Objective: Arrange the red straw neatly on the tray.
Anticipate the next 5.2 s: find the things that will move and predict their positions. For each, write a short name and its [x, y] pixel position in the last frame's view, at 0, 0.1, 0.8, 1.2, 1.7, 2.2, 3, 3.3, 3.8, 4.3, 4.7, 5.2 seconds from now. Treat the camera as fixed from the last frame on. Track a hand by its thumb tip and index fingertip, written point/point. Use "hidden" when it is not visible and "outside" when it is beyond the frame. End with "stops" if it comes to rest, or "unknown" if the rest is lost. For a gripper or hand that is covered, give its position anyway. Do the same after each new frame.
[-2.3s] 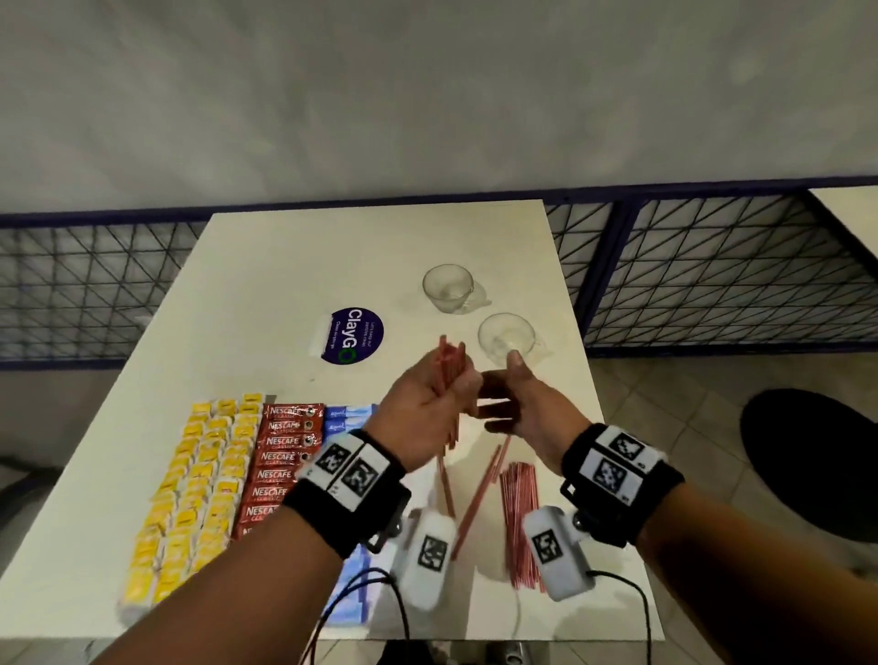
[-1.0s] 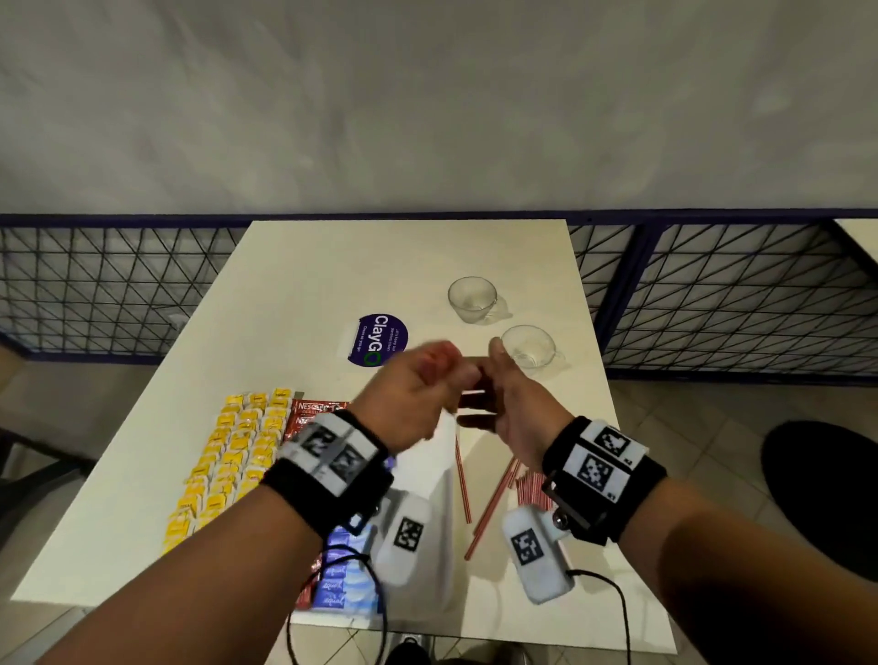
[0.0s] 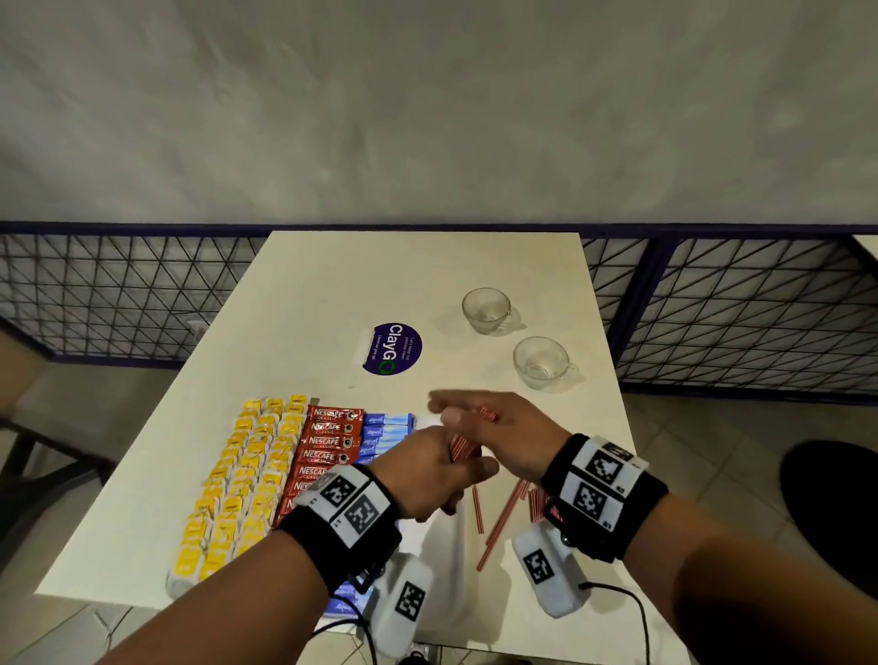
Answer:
bundle of red straws: [460, 446] [461, 451] [434, 391] [448, 406] [443, 438] hidden hidden hidden hidden [437, 469] stops
left hand: [491, 460]/[474, 476] [490, 471]/[465, 475] [463, 360]/[451, 383] [465, 392]/[463, 389] [449, 448]/[439, 449] unknown
right hand: [440, 403]/[430, 394] [464, 369]/[444, 371] [460, 417]/[448, 427] [438, 446]/[442, 464] [567, 491]/[564, 496] unknown

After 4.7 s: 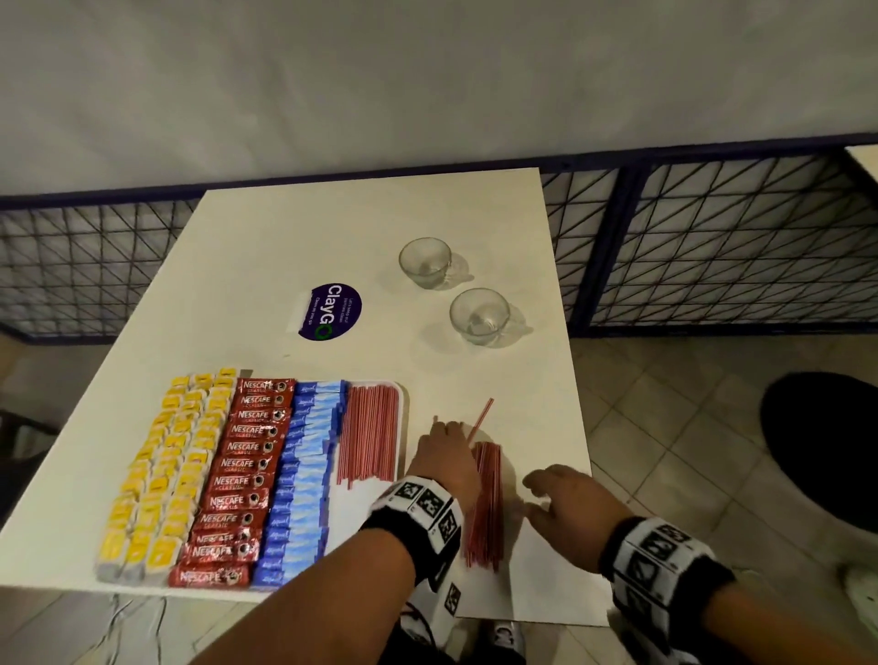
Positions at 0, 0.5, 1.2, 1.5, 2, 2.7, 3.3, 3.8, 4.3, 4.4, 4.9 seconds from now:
bundle of red straws: [484, 505] [473, 478] [444, 452] [424, 463] [412, 437] [331, 448] [247, 434] [296, 419] [102, 381] [165, 408] [275, 410]
single red straw: hidden hidden [484, 495] [477, 477] [465, 444] [438, 498] [378, 454] hidden hidden hidden hidden
left hand: [459, 455]/[450, 429] [458, 471]/[453, 461] [444, 457]/[440, 455] [431, 438]/[432, 444] [432, 420]/[431, 437] [349, 436]/[354, 453] [289, 428]/[275, 451] [335, 426]/[318, 433] [138, 315]/[206, 354] [206, 353]/[254, 386] [319, 423]/[286, 440]
right hand: [523, 496]/[520, 476] [501, 492]/[491, 469] [493, 478]/[503, 463] [485, 465]/[488, 461] [464, 429]/[465, 434] [429, 472]/[460, 436] [391, 430]/[386, 438] [333, 293]/[322, 311] [359, 333]/[300, 391] [358, 340]/[273, 388] [342, 281]/[296, 324]

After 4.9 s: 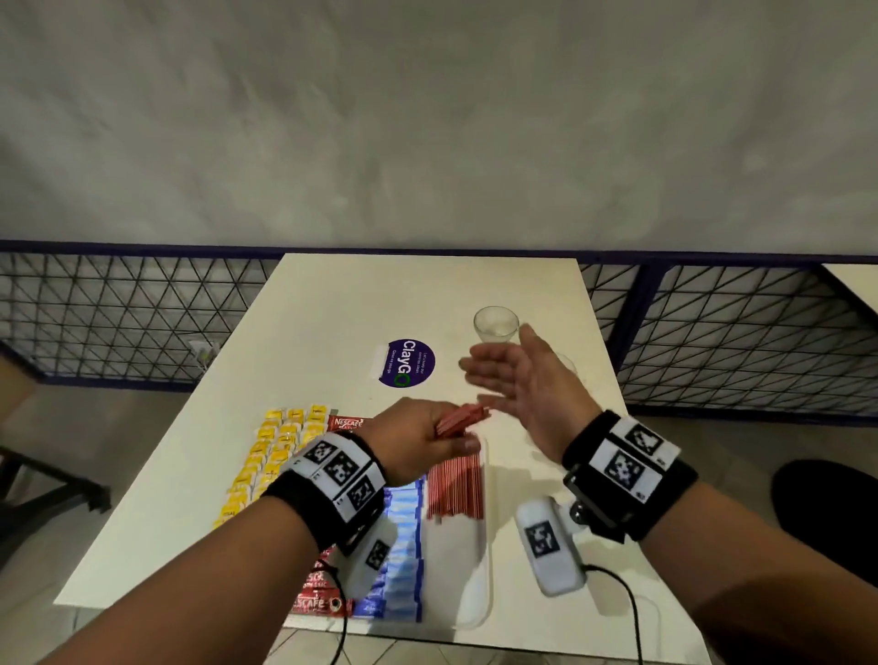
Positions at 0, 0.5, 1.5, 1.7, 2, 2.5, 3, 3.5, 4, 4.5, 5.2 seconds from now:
bundle of red straws: [453, 422] [465, 429] [459, 442] [459, 442] [442, 451] [463, 501] hidden hidden hidden hidden hidden
left hand: [477, 439]/[455, 449] [491, 439]/[480, 443] [482, 439]/[473, 460] [482, 435]/[472, 457] [470, 439]/[465, 445] [468, 488]/[474, 497] unknown
right hand: [518, 325]/[466, 356] [459, 343]/[430, 378] [427, 404]/[401, 401] [427, 390]/[411, 397] [436, 405]/[427, 416] [453, 447]/[453, 474] unknown

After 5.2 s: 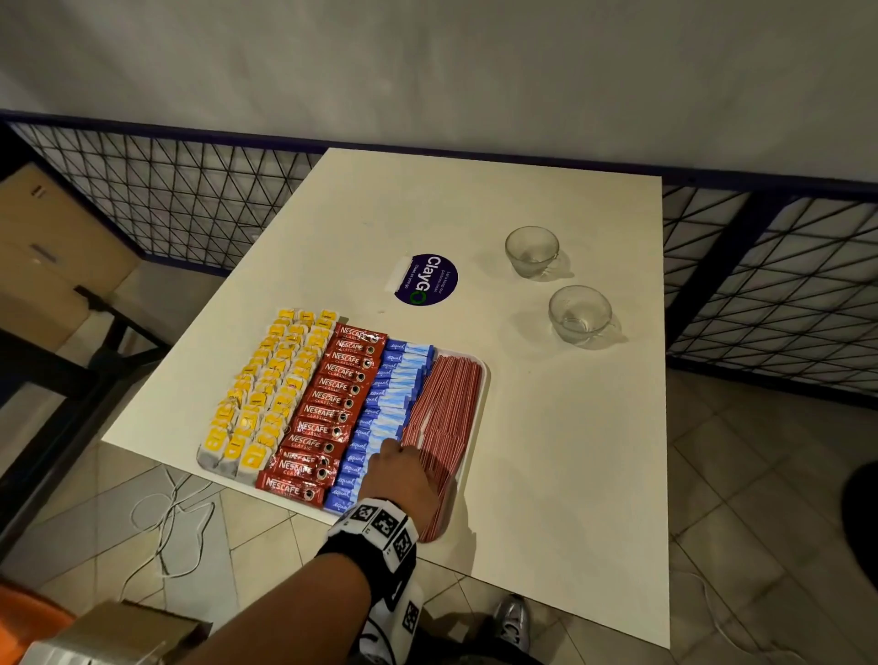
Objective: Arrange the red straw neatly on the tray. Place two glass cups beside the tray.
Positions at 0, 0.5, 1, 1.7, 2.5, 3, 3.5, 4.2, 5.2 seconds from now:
white tray of sachets: [348, 418] [348, 418] [348, 418] [348, 418] [348, 418] [352, 414] [363, 377] [398, 304] [404, 282]

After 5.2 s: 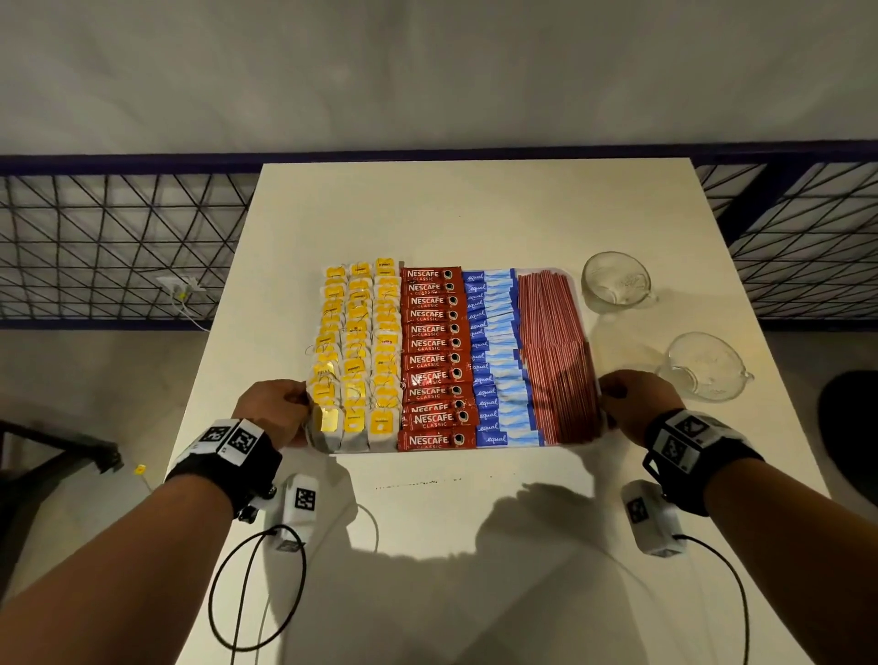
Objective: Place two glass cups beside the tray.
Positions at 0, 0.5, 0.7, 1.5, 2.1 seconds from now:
clear glass cup: [615, 281] [615, 281] [615, 281] [629, 288] [613, 301]
clear glass cup: [704, 367] [704, 367] [704, 367] [671, 364] [633, 368]
left hand: [306, 408]/[318, 400] [297, 384]/[294, 391] [399, 306]/[389, 312] [629, 313]/[627, 254] [577, 294]/[615, 262]
right hand: [605, 398]/[593, 403] [603, 409]/[605, 400] [649, 390]/[662, 375] [675, 408]/[689, 342] [638, 408]/[652, 346]

